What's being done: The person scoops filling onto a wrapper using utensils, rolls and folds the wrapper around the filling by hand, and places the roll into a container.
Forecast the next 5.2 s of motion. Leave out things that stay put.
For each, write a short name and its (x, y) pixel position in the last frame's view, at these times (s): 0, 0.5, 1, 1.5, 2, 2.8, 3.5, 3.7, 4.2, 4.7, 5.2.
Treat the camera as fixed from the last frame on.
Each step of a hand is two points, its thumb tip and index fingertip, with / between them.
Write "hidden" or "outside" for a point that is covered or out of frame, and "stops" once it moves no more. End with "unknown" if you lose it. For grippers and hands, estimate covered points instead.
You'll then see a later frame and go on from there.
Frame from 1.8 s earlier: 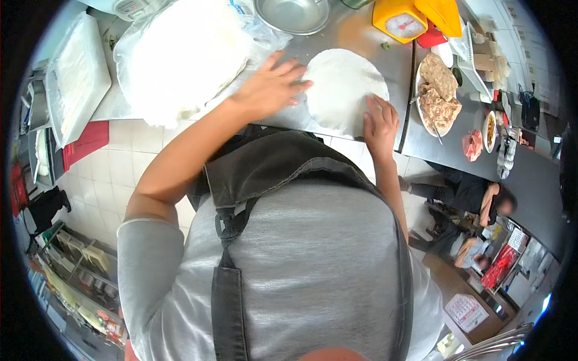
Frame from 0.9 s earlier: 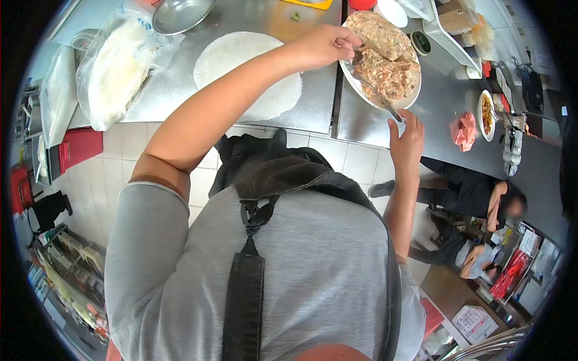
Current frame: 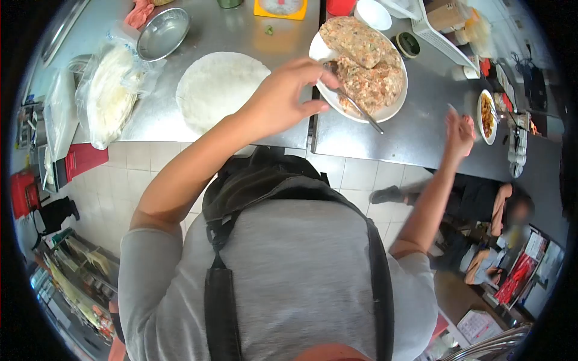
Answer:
metal spoon: (327, 67) (327, 67) (327, 67) (327, 67) (323, 68) (348, 77) (340, 90) (376, 92) (355, 75) (341, 85) (351, 86)
metal fork: (359, 108) (359, 108) (359, 108) (359, 108) (359, 108) (413, 124) (410, 132) (412, 136) (380, 136) (368, 129) (371, 118)
pink cloth: (467, 126) (451, 124) (426, 144) (457, 162) (436, 121) stops
left hand: (324, 108)/(333, 84) (332, 111)/(345, 99) (423, 169)/(435, 159) (440, 212)/(443, 203) (291, 83)/(300, 71) (303, 82)/(338, 76) (298, 86)/(336, 89) (328, 83)/(365, 89) (305, 66)/(342, 71) (296, 71)/(328, 77) (313, 89)/(336, 85)
right hand: (447, 116)/(449, 113) (450, 126)/(452, 125) (443, 184)/(447, 171) (484, 188)/(479, 169) (390, 134)/(398, 127) (404, 149)/(394, 148) (396, 154)/(387, 151) (400, 158)/(392, 151) (384, 163)/(383, 155) (377, 154)/(378, 147) (379, 144)/(380, 135)

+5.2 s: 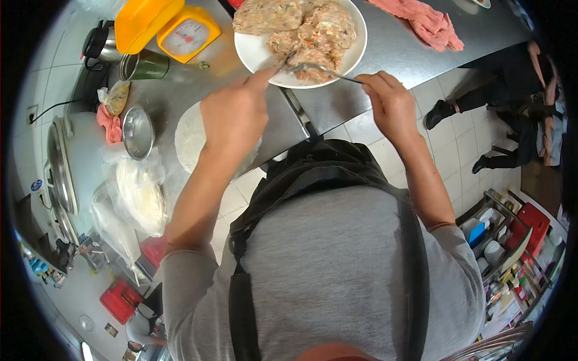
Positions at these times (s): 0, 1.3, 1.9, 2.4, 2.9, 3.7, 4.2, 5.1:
metal spoon: (284, 63) (251, 56) (131, 20) (118, 23) (115, 32) (279, 66) (271, 73) (120, 19)
metal fork: (332, 73) (390, 64) (407, 57) (404, 59) (400, 62) (358, 84) (337, 85) (390, 41)
portion of minced filling: (305, 60) (279, 48) (145, 9) stops
left hand: (256, 95)/(273, 73) (230, 63)/(242, 56) (122, 41)/(124, 31) (112, 43)/(114, 31) (110, 50)/(112, 35) (234, 89)/(263, 72) (240, 88)/(259, 77) (112, 45)/(113, 33)
right hand: (366, 89)/(360, 81) (415, 90)/(410, 82) (426, 88)/(423, 79) (423, 90)/(420, 79) (421, 93)/(419, 83) (392, 102)/(386, 93) (368, 100)/(363, 93) (418, 77)/(412, 66)

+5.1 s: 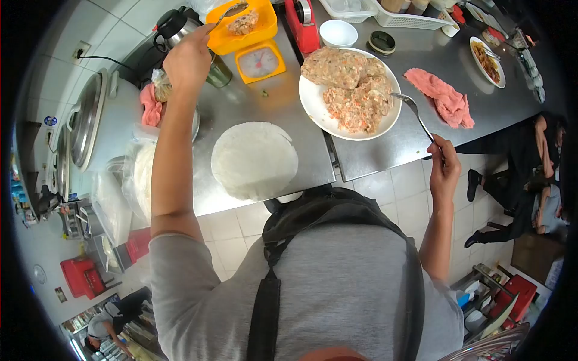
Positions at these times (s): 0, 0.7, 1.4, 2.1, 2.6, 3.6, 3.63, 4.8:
metal spoon: (222, 17) (209, 21) (224, 35) (216, 170) (223, 173) (227, 176) (226, 177) (251, 177)
metal fork: (418, 116) (396, 67) (268, 6) (275, 160) (270, 163) (273, 172) (277, 171) (296, 178)
portion of minced filling: (243, 23) (243, 23) (241, 21) (241, 157) (244, 170) (246, 173) (246, 173) (258, 171)
left hand: (206, 35)/(210, 25) (195, 38)/(199, 27) (207, 39)/(213, 36) (217, 176)/(219, 168) (210, 192)/(216, 182) (209, 190)/(217, 180) (208, 191)/(216, 182) (234, 189)/(240, 183)
right hand: (434, 146)/(431, 137) (422, 99)/(417, 84) (294, 1)/outside (301, 164)/(290, 158) (303, 182)/(285, 170) (305, 188)/(287, 176) (308, 189)/(291, 178) (321, 196)/(313, 185)

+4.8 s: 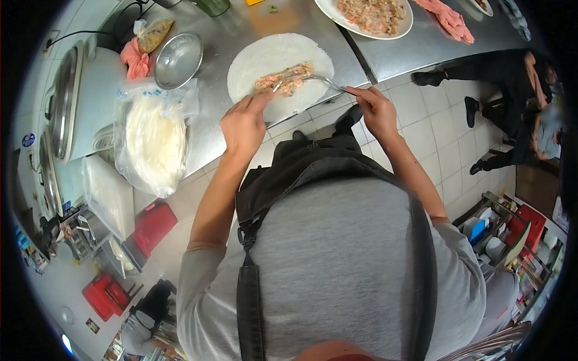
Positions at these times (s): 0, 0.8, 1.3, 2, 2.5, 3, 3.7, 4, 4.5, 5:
metal spoon: (278, 86) (289, 75) (299, 80) (278, 84) (282, 83) (294, 81) (294, 72) (298, 72) (289, 81) (282, 74)
metal fork: (328, 82) (333, 81) (344, 81) (337, 81) (323, 89) (335, 82) (341, 81) (345, 77) (329, 82) (342, 81)
portion of minced filling: (284, 80) (290, 79) (292, 78) (293, 79) (291, 79) (294, 77) stops
left hand: (259, 105)/(266, 96) (271, 99)/(281, 87) (273, 98)/(285, 86) (256, 109)/(267, 94) (261, 105)/(272, 88) (272, 104)/(282, 91) (272, 96)/(286, 79) (277, 94)/(290, 79) (262, 106)/(274, 88) (263, 105)/(274, 86)
right hand: (359, 98)/(349, 86) (363, 93)/(352, 83) (373, 97)/(364, 88) (368, 95)/(358, 85) (355, 100)/(344, 91) (365, 98)/(355, 87) (371, 94)/(363, 85) (373, 91)/(365, 83) (358, 93)/(348, 84) (370, 94)/(362, 85)

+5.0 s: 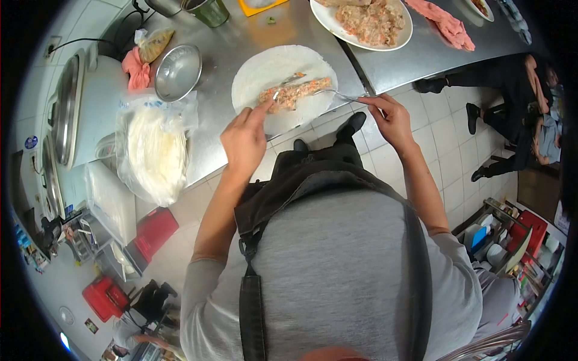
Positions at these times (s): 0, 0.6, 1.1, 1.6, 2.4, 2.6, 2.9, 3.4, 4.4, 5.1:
metal spoon: (279, 89) (267, 104) (262, 110) (246, 113) (237, 117) (241, 100) (241, 119) (240, 121) (237, 123) (215, 134)
metal fork: (340, 95) (308, 100) (307, 104) (283, 106) (300, 105) (287, 112) (293, 107) (303, 106) (299, 106) (274, 125)
portion of minced filling: (294, 93) (290, 95) (286, 96) (286, 94) (279, 97) (279, 99) stops
left hand: (260, 120)/(272, 102) (246, 131)/(258, 115) (235, 146)/(248, 123) (229, 141)/(237, 124) (219, 144)/(228, 126) (224, 132)/(231, 115) (227, 148)/(234, 132) (225, 149)/(236, 130) (220, 151)/(230, 132) (200, 167)/(206, 150)
right hand: (368, 107)/(359, 99) (337, 108)/(326, 101) (342, 112)/(332, 103) (314, 115)/(302, 107) (329, 117)/(319, 109) (321, 118)/(309, 111) (324, 115)/(313, 108) (333, 114)/(322, 107) (327, 116)/(317, 108) (313, 134)/(294, 126)

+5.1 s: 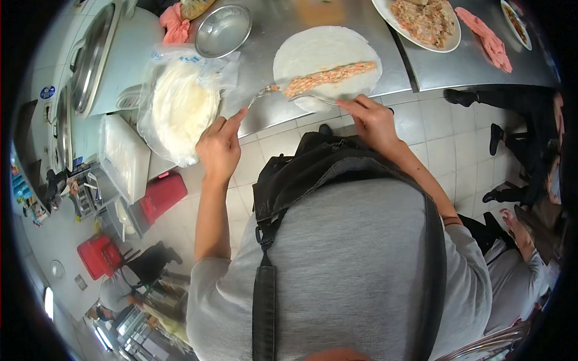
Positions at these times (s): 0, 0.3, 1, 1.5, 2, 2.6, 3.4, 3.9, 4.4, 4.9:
metal spoon: (256, 97) (266, 103) (280, 91) (272, 99) (266, 92) (284, 90) (334, 77) (347, 72) (342, 89) (344, 73)
metal fork: (319, 98) (324, 97) (322, 92) (340, 90) (337, 91) (325, 87) (366, 82) (379, 86) (385, 106) (389, 81)
left hand: (232, 128)/(243, 111) (239, 130)/(255, 113) (263, 115)/(271, 100) (254, 128)/(262, 112) (248, 118)/(257, 103) (266, 116)/(274, 102) (309, 100)/(322, 86) (327, 94)/(336, 81) (322, 102)/(327, 93) (322, 101)/(334, 83)
right hand: (356, 115)/(340, 103) (360, 112)/(347, 101) (356, 106)/(343, 97) (372, 108)/(361, 95) (369, 108)/(357, 96) (359, 104)/(346, 92) (395, 100)/(385, 88) (407, 105)/(398, 92) (410, 118)/(400, 106) (412, 95)/(405, 83)

